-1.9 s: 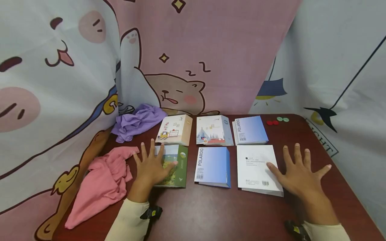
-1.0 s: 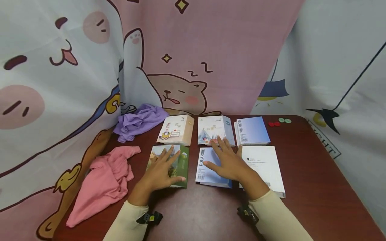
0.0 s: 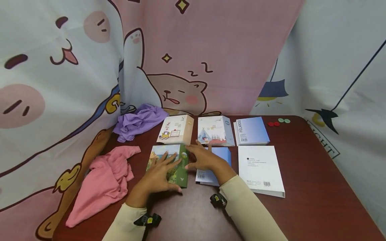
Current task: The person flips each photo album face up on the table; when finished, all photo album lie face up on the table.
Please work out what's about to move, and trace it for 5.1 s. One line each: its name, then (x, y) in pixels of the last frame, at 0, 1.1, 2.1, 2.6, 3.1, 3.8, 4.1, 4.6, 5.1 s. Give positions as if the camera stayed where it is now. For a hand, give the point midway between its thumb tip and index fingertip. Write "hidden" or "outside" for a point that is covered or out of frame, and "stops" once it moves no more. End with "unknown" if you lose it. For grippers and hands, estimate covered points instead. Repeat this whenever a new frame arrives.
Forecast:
green landscape painting photo album: (167, 165) (168, 165) (172, 157) (173, 159) (167, 161) (168, 165) stops
left hand: (186, 174) (184, 173) (173, 161) (171, 159) (164, 164) (164, 170) (164, 169) (193, 164) (216, 167)
right hand: (189, 157) (188, 157) (180, 147) (175, 151) (178, 160) (179, 166) (185, 161) (214, 151) (228, 153)

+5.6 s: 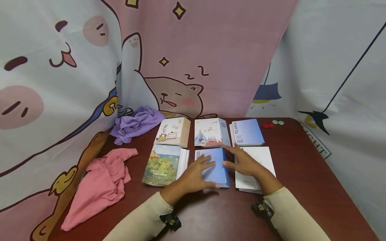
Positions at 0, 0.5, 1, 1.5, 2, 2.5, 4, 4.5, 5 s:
blue Polaroid photo album: (212, 167) (212, 167) (212, 168) (215, 165) (222, 163) (216, 164) (210, 169) stops
left hand: (221, 174) (221, 176) (221, 175) (223, 169) (224, 164) (217, 164) (210, 170) (221, 169) (240, 172)
right hand: (227, 155) (226, 157) (226, 158) (228, 154) (228, 154) (226, 162) (221, 170) (244, 159) (263, 154)

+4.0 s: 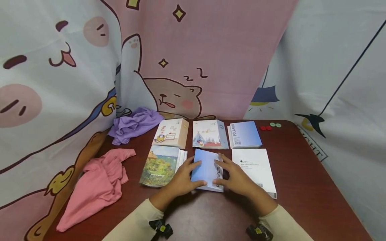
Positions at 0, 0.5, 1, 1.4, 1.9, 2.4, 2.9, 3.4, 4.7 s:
large white photo album: (253, 172) (253, 172) (253, 172) (253, 172) (253, 172) (253, 172) (257, 169) (262, 167) (257, 173)
left hand: (208, 172) (219, 171) (238, 173) (253, 181) (265, 185) (265, 184) (267, 180) (270, 176) (255, 175)
right hand: (218, 171) (241, 161) (260, 156) (267, 154) (270, 155) (270, 156) (274, 154) (278, 150) (259, 165)

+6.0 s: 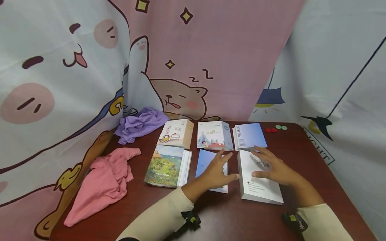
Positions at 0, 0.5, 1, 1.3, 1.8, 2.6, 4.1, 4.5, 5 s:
cream illustrated photo album: (176, 134) (176, 134) (176, 134) (176, 134) (176, 134) (176, 134) (184, 124) (183, 125) (178, 127)
left hand: (240, 163) (211, 141) (192, 137) (187, 138) (189, 140) (190, 141) (186, 125) (184, 128) (175, 126)
right hand: (255, 163) (234, 149) (215, 141) (207, 140) (202, 143) (203, 144) (191, 133) (187, 137) (194, 137)

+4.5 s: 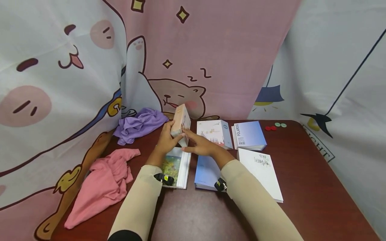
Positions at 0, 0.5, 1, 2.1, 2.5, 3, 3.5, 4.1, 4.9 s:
cream illustrated photo album: (181, 125) (177, 127) (175, 130) stops
pale blue tent-illustrated photo album: (214, 135) (214, 135) (214, 135) (214, 135) (214, 135) (214, 135) (214, 133) (215, 130) (214, 125)
left hand: (183, 127) (173, 126) (172, 131) (175, 132) (194, 132) (212, 137) (215, 140) (219, 138) (219, 127)
right hand: (186, 137) (193, 136) (209, 133) (225, 132) (226, 134) (225, 137) (226, 138) (231, 131) (221, 125)

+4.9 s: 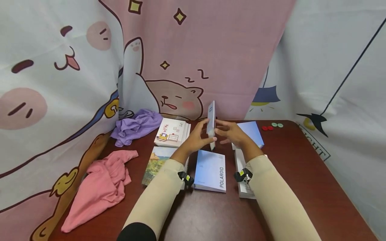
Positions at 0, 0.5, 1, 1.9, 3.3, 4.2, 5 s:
pale blue tent-illustrated photo album: (212, 125) (210, 130) (209, 133) (207, 135) stops
left hand: (216, 128) (209, 125) (204, 133) (207, 130) (249, 140) (253, 141) (253, 128)
right hand: (219, 125) (216, 134) (219, 139) (228, 131) (259, 134) (263, 128) (257, 129)

